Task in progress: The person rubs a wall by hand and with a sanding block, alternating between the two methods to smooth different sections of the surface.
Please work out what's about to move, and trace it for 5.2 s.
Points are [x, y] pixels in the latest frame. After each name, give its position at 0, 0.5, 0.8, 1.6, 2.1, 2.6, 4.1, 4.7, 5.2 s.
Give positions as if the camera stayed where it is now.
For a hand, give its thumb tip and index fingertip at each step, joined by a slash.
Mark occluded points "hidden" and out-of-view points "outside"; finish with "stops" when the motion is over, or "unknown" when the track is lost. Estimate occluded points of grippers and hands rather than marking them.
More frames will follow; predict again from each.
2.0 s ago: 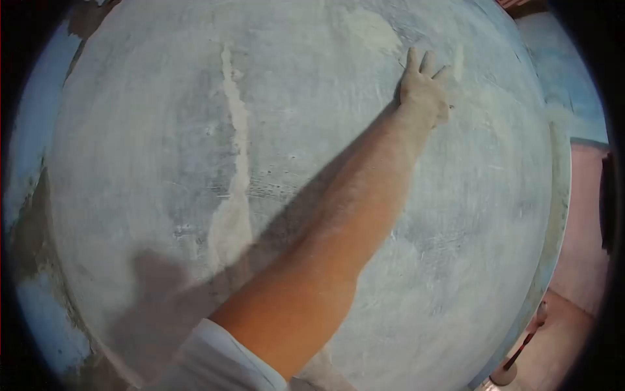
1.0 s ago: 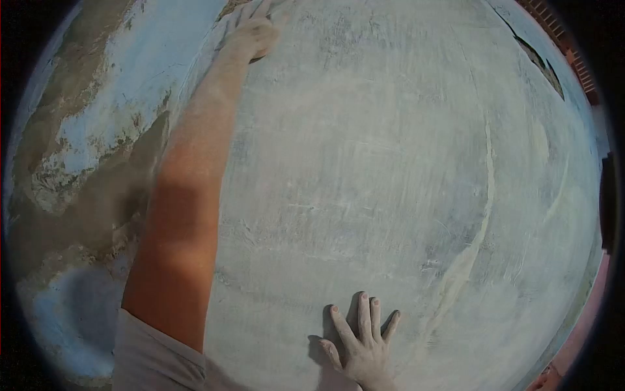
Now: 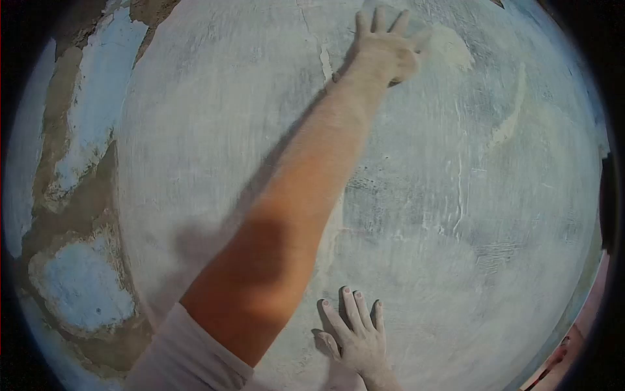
grey sandpaper sheet: [395, 29] [363, 29] [197, 36] [163, 57] [384, 17] [466, 67] [462, 114] [430, 35] [165, 43]
left hand: [419, 47]/[428, 27] [383, 47]/[401, 33] [204, 36]/[212, 16] [175, 61]/[174, 46] [406, 37]/[409, 19] [478, 95]/[482, 80] [453, 129]/[439, 113] [153, 139]/[148, 115] [135, 165]/[128, 142]
right hand: [321, 332]/[325, 305] [281, 323]/[287, 295] [228, 304]/[230, 274] [255, 290]/[255, 259] [319, 323]/[314, 297] [313, 326]/[318, 307] [497, 135]/[472, 118] [418, 44]/[429, 28] [162, 65]/[158, 41]

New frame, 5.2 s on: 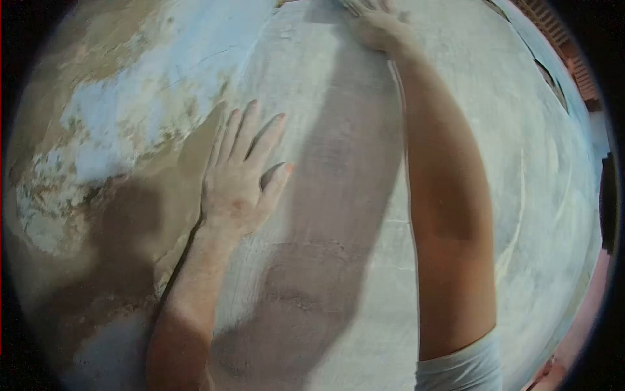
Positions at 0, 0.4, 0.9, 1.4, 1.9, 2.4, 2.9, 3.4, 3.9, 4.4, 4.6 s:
grey sandpaper sheet: [361, 8] [393, 31] [562, 160] [563, 172] [472, 39] [301, 11] [499, 64] [569, 191] [557, 153] [408, 17] [353, 7]
left hand: [284, 165]/[279, 117] [292, 153]/[288, 110] [478, 142]/[480, 108] [501, 171]/[507, 139] [300, 136]/[298, 92] [291, 137]/[289, 92] [424, 158]/[431, 118] [528, 184]/[534, 158] unknown
right hand: [341, 31]/outside [379, 48]/[375, 14] [557, 162]/[560, 154] [562, 171]/[564, 163] [464, 39]/[468, 26] [291, 23]/[286, 3] [493, 68]/[498, 53] [565, 196]/[570, 186] [554, 156]/[557, 145] [403, 22]/[405, 2] [338, 14]/outside

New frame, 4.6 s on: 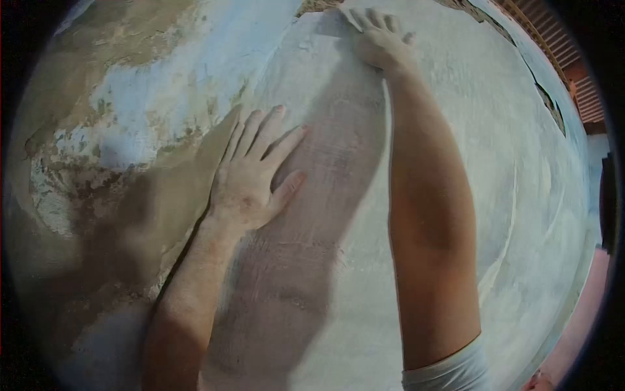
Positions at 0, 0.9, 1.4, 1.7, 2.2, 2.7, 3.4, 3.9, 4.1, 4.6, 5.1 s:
grey sandpaper sheet: [369, 24] [547, 162] [556, 226] [550, 191] [428, 45] [325, 58] [542, 173] [554, 231] [547, 197] [451, 61] [303, 54]
left hand: [298, 172]/[302, 127] [479, 187]/[486, 155] [512, 221]/[520, 195] [466, 196]/[475, 161] [285, 201]/[287, 153] [292, 195]/[290, 150] [513, 236]/[523, 213] [522, 260]/[531, 239] unknown
right hand: [355, 30]/[353, 9] [544, 165]/[550, 155] [552, 227]/[555, 216] [547, 192]/[550, 181] [411, 46]/[417, 28] [299, 67]/[299, 42] [539, 174]/[544, 157] [550, 231]/[557, 221] [545, 195]/[549, 184] [439, 60]/[447, 42] [278, 71]/[275, 40]

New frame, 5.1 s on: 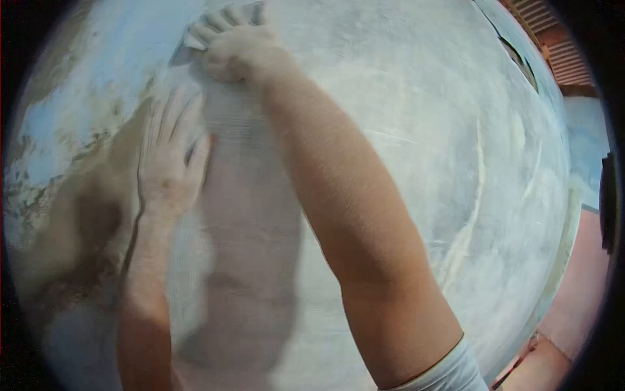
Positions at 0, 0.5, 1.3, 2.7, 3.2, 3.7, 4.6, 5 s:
grey sandpaper sheet: [223, 31] [452, 67] [535, 174] [411, 76] [529, 166] [529, 171] [240, 24] [294, 60]
left hand: [208, 137]/[199, 97] [405, 140]/[410, 106] [502, 218]/[512, 199] [397, 173]/[401, 131] [508, 211]/[515, 188] [498, 215]/[504, 188] [211, 163]/[200, 117] [268, 168]/[250, 124]
right hand: [197, 53]/[194, 24] [444, 70]/[442, 45] [532, 172]/[536, 164] [397, 90]/[393, 50] [526, 168]/[529, 151] [526, 169]/[530, 159] [222, 48]/[217, 20] [265, 76]/[264, 46]

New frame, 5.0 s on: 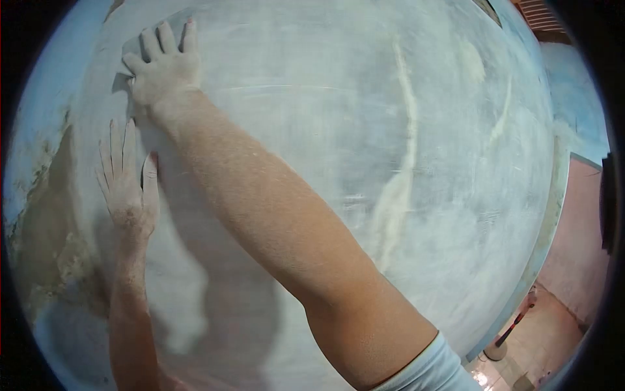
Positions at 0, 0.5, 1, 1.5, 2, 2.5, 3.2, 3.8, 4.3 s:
grey sandpaper sheet: [156, 51] [468, 80] [509, 164] [495, 122] [208, 28] [106, 139] [489, 135] [500, 190] [266, 78]
left hand: [144, 156]/[123, 124] [408, 103]/[403, 62] [479, 195]/[488, 172] [390, 124]/[389, 80] [119, 171]/[100, 138] [127, 218]/[101, 192] [450, 189]/[459, 157] [462, 222]/[472, 193] [184, 184]/[161, 139]
right hand: [131, 78]/[131, 52] [466, 85]/[466, 63] [510, 169]/[508, 161] [491, 119]/[496, 103] [184, 48]/[189, 13] [90, 184]/[78, 149] [479, 136]/[485, 111] [497, 184]/[504, 171] [243, 95]/[245, 55]

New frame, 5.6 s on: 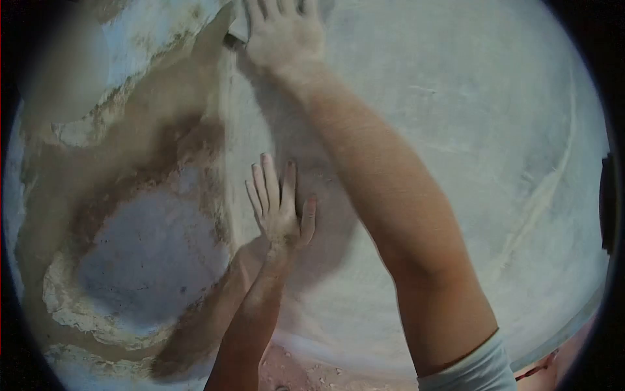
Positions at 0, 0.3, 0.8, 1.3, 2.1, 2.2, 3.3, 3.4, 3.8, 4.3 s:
grey sandpaper sheet: [273, 20] [261, 114] [306, 114] [538, 165] [540, 272] [544, 264] [198, 152] [189, 153] [198, 213] [243, 198]
left hand: [312, 194]/[285, 162] [273, 233]/[250, 207] [291, 214]/[263, 185] [493, 218]/[498, 182] [504, 303]/[520, 277] [507, 301]/[521, 273] [229, 202]/[192, 181] [216, 197]/[184, 179] [237, 245]/[214, 225] [280, 237]/[260, 216]
right hand: [247, 25]/outside [238, 129]/[226, 91] [256, 136]/[260, 93] [521, 170]/[545, 137] [530, 266]/[549, 257] [534, 260]/[553, 250] [181, 169]/[174, 135] [174, 172]/[166, 137] [191, 228]/[177, 198] [223, 220]/[221, 174]

